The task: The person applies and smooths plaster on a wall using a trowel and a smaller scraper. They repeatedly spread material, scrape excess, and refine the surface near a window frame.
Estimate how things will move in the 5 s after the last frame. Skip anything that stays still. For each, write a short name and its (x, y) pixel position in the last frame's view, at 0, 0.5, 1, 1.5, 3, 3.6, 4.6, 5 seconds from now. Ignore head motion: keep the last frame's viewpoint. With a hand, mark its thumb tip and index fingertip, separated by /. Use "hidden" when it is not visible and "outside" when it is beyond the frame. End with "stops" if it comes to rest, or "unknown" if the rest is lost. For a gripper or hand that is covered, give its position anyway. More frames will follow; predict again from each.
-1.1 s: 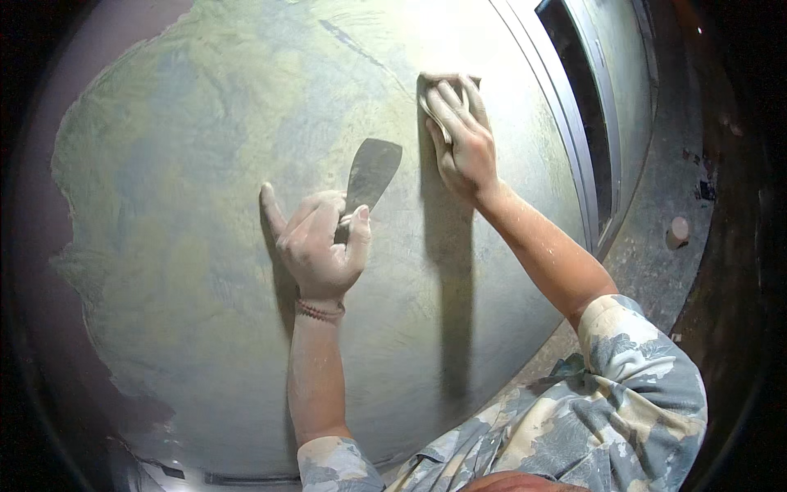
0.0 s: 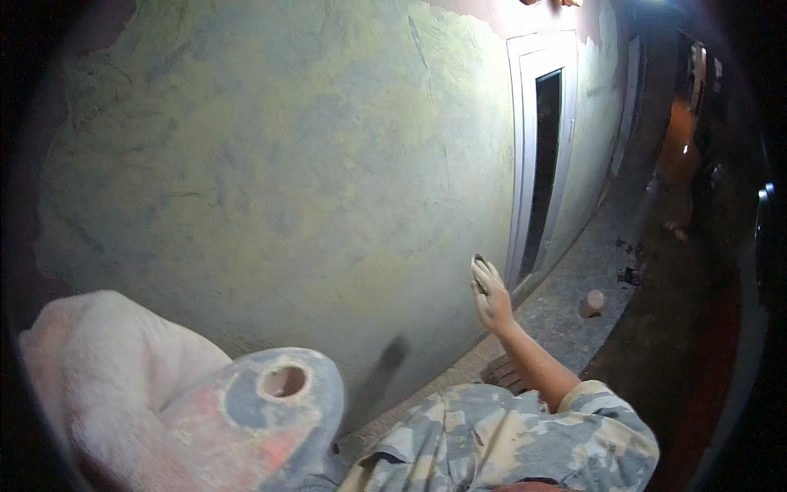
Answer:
small metal scraper with gray handle: hidden (209, 414) (339, 202) (314, 211) (310, 208) (299, 228) (328, 210) (321, 210)
flat rectangular smoothing trowel: (478, 271) (468, 269) (418, 206) (411, 218) (428, 87) (324, 155) (531, 89) (534, 82)
right hand: (475, 284)/(475, 264) (465, 282)/(465, 261) (407, 225)/(408, 197) (402, 220)/(396, 195) (390, 164)/(388, 122) (354, 164)/(328, 132) (499, 110)/(509, 89) (505, 96)/(514, 77)

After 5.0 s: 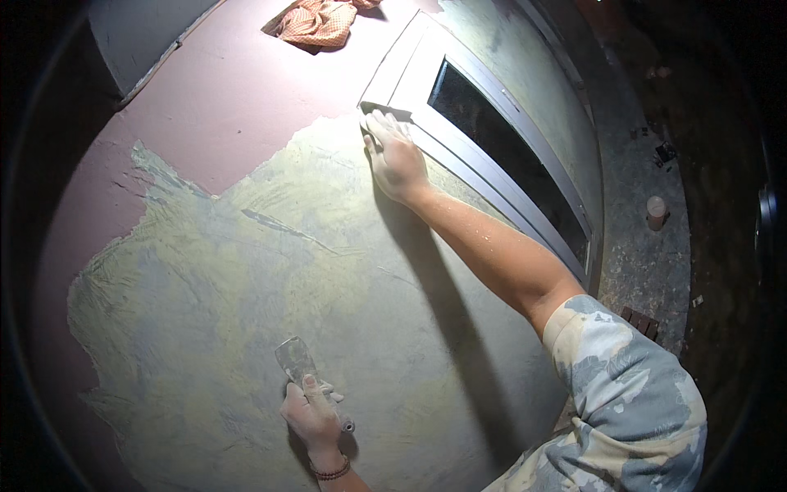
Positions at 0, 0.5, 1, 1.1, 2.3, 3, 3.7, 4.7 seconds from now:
flat rectangular smoothing trowel: (385, 121) (361, 140) (303, 263) (304, 271) (370, 327) (452, 194) (446, 269) (498, 228)
right hand: (373, 162)/(368, 134) (359, 187)/(341, 162) (321, 257)/(291, 238) (322, 273)/(294, 258) (377, 324)/(352, 315) (443, 236)/(439, 209) (448, 289)/(436, 269) (476, 262)/(482, 242)

